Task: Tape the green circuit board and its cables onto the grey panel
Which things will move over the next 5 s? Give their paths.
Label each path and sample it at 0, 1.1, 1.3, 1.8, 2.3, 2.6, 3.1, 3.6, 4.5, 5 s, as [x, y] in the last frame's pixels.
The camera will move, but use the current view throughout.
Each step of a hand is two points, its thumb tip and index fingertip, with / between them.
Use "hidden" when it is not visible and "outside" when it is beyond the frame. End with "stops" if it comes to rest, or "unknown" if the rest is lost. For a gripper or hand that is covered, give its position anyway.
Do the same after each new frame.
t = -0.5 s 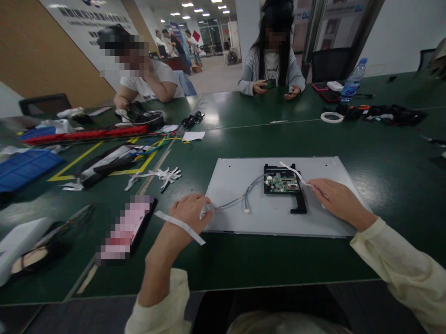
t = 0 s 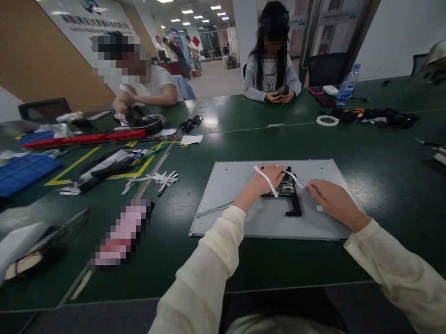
white tape strip: [267, 180] [268, 209] [269, 211] [270, 213] [272, 213] [265, 211] [260, 209] [252, 207] [245, 185] [245, 182]
left hand: [283, 175]/[286, 171] [288, 198]/[288, 203] [285, 198]/[285, 203] [285, 200]/[284, 202] [285, 202]/[283, 202] [282, 202]/[276, 203] [280, 203]/[279, 208] [271, 203]/[270, 208] [238, 194]/[243, 187] [239, 195]/[246, 192]
right hand: [311, 190]/[307, 189] [304, 197]/[297, 193] [305, 197]/[298, 191] [306, 198]/[302, 192] [305, 201]/[302, 194] [309, 200]/[308, 194] [296, 220]/[283, 212] [281, 223]/[269, 221] [251, 200]/[249, 204] [248, 195]/[248, 196]

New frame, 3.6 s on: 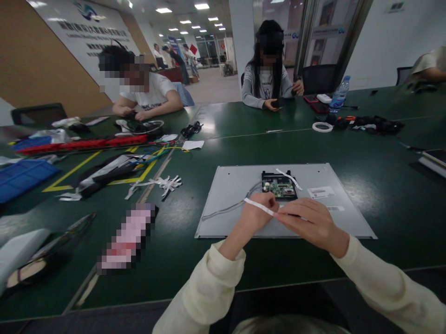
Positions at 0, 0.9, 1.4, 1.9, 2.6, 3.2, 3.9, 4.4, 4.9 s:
grey metal panel: [279, 200] [279, 200] [279, 200] [279, 200] [279, 200] [279, 200] [279, 201] [280, 202] [293, 194]
green circuit board with black bracket and cables: [280, 188] [280, 188] [280, 188] [280, 188] [280, 188] [280, 188] [280, 188] [280, 188] [288, 183]
white tape strip: [260, 206] [247, 184] [247, 181] [247, 183] [247, 179] [251, 188] [253, 194] [251, 192] [291, 161]
left hand: [274, 204]/[274, 208] [242, 197]/[247, 189] [244, 197]/[250, 194] [242, 196]/[252, 189] [248, 196]/[251, 180] [251, 198]/[252, 181] [256, 202]/[257, 185] [254, 195]/[255, 183] [242, 186]/[240, 174]
right hand: [286, 221]/[276, 218] [255, 202]/[254, 205] [253, 197]/[252, 198] [253, 204]/[252, 207] [250, 218]/[247, 204] [257, 235]/[252, 213] [262, 241]/[253, 217] [271, 243]/[254, 223] [272, 220]/[261, 203]

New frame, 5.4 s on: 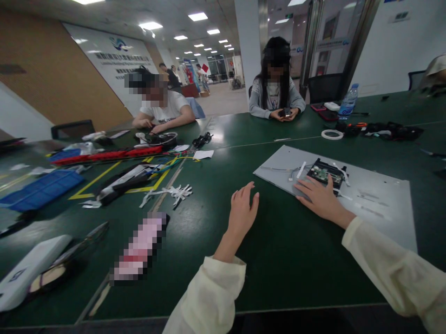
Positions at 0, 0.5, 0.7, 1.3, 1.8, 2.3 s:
grey metal panel: [337, 188] [340, 189] [347, 187] [376, 182] [382, 179] [394, 180]
green circuit board with black bracket and cables: [325, 176] [329, 175] [335, 174] [374, 173] [386, 171] [389, 170]
left hand: [257, 195]/[255, 184] [261, 198]/[260, 188] [262, 199]/[260, 188] [263, 201]/[262, 190] [265, 202]/[265, 190] [271, 206]/[276, 201]
right hand: [299, 198]/[294, 186] [303, 197]/[295, 187] [306, 193]/[299, 183] [330, 176]/[328, 170] [340, 172]/[339, 167] [345, 174]/[346, 172]

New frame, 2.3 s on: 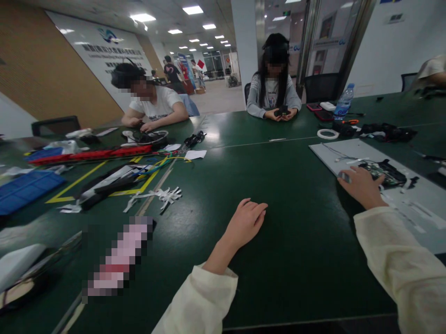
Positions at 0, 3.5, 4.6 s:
green circuit board with black bracket and cables: [385, 174] [365, 153] [285, 203]
white tape strip: [299, 176] [299, 176] [255, 202]
left hand: [264, 213]/[269, 207] [262, 214]/[268, 211] [255, 201]/[254, 201]
right hand: [341, 178]/[342, 175] [383, 163]/[392, 163] [301, 197]/[298, 191]

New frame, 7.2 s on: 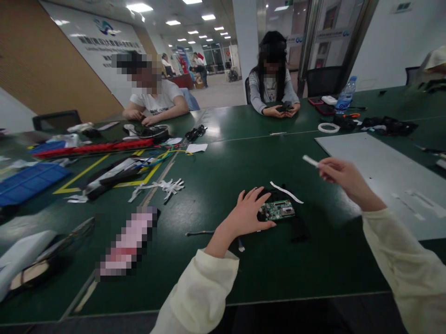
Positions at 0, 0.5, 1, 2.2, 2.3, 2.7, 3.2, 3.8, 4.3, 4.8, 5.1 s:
grey metal panel: [385, 176] [385, 176] [385, 176] [377, 178] [376, 177] [372, 177] [365, 180] [352, 189] [328, 202] [311, 208] [294, 212]
green circuit board with black bracket and cables: [278, 211] [279, 210] [277, 211] [276, 214] [276, 212] [276, 211] [275, 208] [273, 205] [272, 196] [278, 191] [277, 191]
white tape strip: [311, 161] [232, 218] [232, 227] [238, 224] [238, 223] [237, 222] [233, 221] [229, 221] [226, 219] [241, 212] [246, 210]
left hand: [275, 226]/[272, 194] [264, 228]/[270, 199] [263, 224]/[271, 199] [278, 229]/[273, 194] [277, 228]/[273, 194] [277, 228]/[271, 193] [275, 223]/[268, 189] [273, 220]/[267, 185] [269, 213]/[263, 179] [276, 207]/[272, 174] [276, 205]/[273, 174]
right hand: [320, 168]/[317, 169] [241, 218]/[236, 218] [248, 227]/[248, 210] [336, 172]/[343, 170] [337, 171]/[343, 170] [335, 172]/[341, 170] [325, 178]/[331, 173] [312, 200]/[313, 184] [303, 240]/[295, 211] [302, 260]/[284, 227] [302, 273]/[279, 240]

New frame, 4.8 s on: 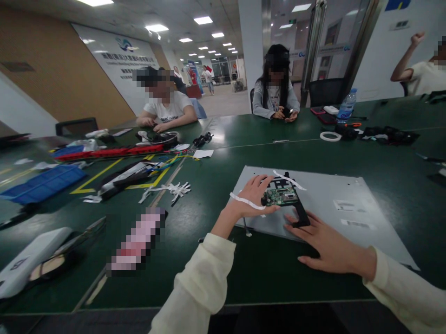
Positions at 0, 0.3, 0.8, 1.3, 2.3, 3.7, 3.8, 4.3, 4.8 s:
grey metal panel: [311, 211] [296, 214] [293, 213] [286, 212] stops
white tape strip: [247, 201] [250, 201] [255, 205] [255, 205] [254, 206] [272, 196] stops
left hand: [279, 209]/[275, 178] [279, 207]/[276, 178] [283, 216]/[280, 185] [284, 218]/[279, 184] [283, 216]/[278, 184] [282, 191]/[287, 185] stops
right hand: [303, 262]/[286, 229] [303, 274]/[281, 242] [315, 240]/[297, 229] [316, 197]/[311, 185] [313, 199]/[308, 185] [312, 201]/[301, 197] stops

